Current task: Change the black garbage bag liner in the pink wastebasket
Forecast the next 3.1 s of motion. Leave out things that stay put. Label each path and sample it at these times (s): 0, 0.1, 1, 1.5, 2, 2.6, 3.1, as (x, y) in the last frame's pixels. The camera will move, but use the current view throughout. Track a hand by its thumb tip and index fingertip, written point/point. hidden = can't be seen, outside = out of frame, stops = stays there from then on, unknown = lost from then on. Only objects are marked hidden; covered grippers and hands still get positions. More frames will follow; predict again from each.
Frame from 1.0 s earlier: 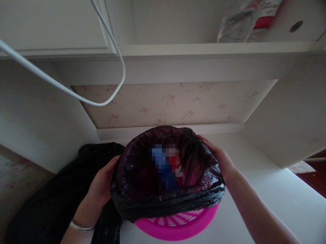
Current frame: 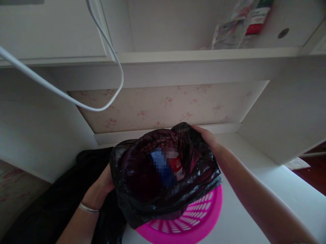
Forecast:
pink plastic wastebasket: (176, 207) (176, 207) (176, 207) (176, 207) (176, 207) (176, 207) (173, 183)
black garbage bag with trash: (165, 175) (165, 176) (159, 170) (164, 168) (163, 168) (164, 169) (167, 157)
left hand: (132, 154)/(132, 151) (132, 154)/(133, 151) (83, 160)/(101, 155) (76, 169)/(73, 168) unknown
right hand: (189, 128)/(184, 130) (188, 129)/(183, 130) (206, 137)/(200, 124) (234, 131)/(235, 120) (263, 149)/(233, 124) (255, 153)/(227, 132) (218, 175)/(202, 142)

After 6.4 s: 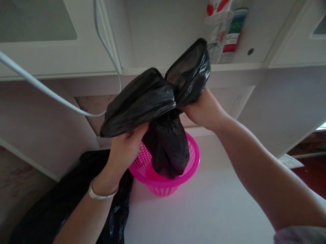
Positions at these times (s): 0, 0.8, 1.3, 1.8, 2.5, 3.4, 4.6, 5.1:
pink plastic wastebasket: (163, 166) (157, 143) (161, 131) stops
black garbage bag with trash: (164, 119) (218, 148) (168, 193) (158, 192) (159, 185) stops
left hand: (149, 125)/(147, 116) (156, 157)/(158, 152) unknown
right hand: (169, 103)/(168, 98) (222, 81)/(231, 57) (192, 183)/(178, 181) (178, 186)/(171, 174) (238, 153)/(230, 147) (229, 133)/(229, 132) (220, 146)/(213, 140) (232, 147)/(222, 139)

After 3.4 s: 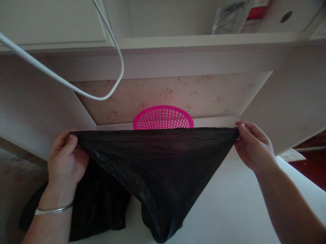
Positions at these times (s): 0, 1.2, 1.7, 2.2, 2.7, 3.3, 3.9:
black garbage bag with trash: (160, 175) (160, 175) (160, 178) (159, 178) (158, 178) (163, 197) (169, 207)
right hand: (240, 124)/(240, 123) (228, 138)/(220, 132) (243, 139)/(230, 131) (246, 141)/(234, 130) (251, 144)/(227, 130) (207, 145)/(203, 153) (183, 181)/(187, 175)

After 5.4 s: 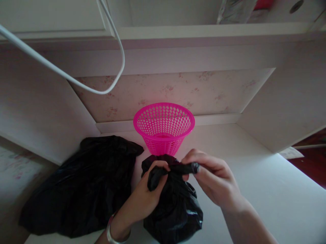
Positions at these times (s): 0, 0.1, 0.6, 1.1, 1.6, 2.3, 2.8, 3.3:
black garbage bag with trash: (172, 202) (172, 202) (168, 199) (170, 202) (170, 204) (167, 202) (163, 201) (165, 204)
left hand: (164, 172)/(168, 170) (165, 173)/(167, 167) (161, 182)/(168, 176) (163, 190)/(179, 189) (163, 190)/(176, 186) (143, 205)/(144, 211) (151, 192)/(154, 191) (168, 171)/(169, 173)
right hand: (191, 168)/(184, 165) (182, 191)/(169, 189) (169, 181)/(168, 172) (181, 176)/(173, 175) (182, 184)/(167, 168) (189, 154)/(188, 155) (186, 155)/(187, 145) (161, 191)/(160, 162)

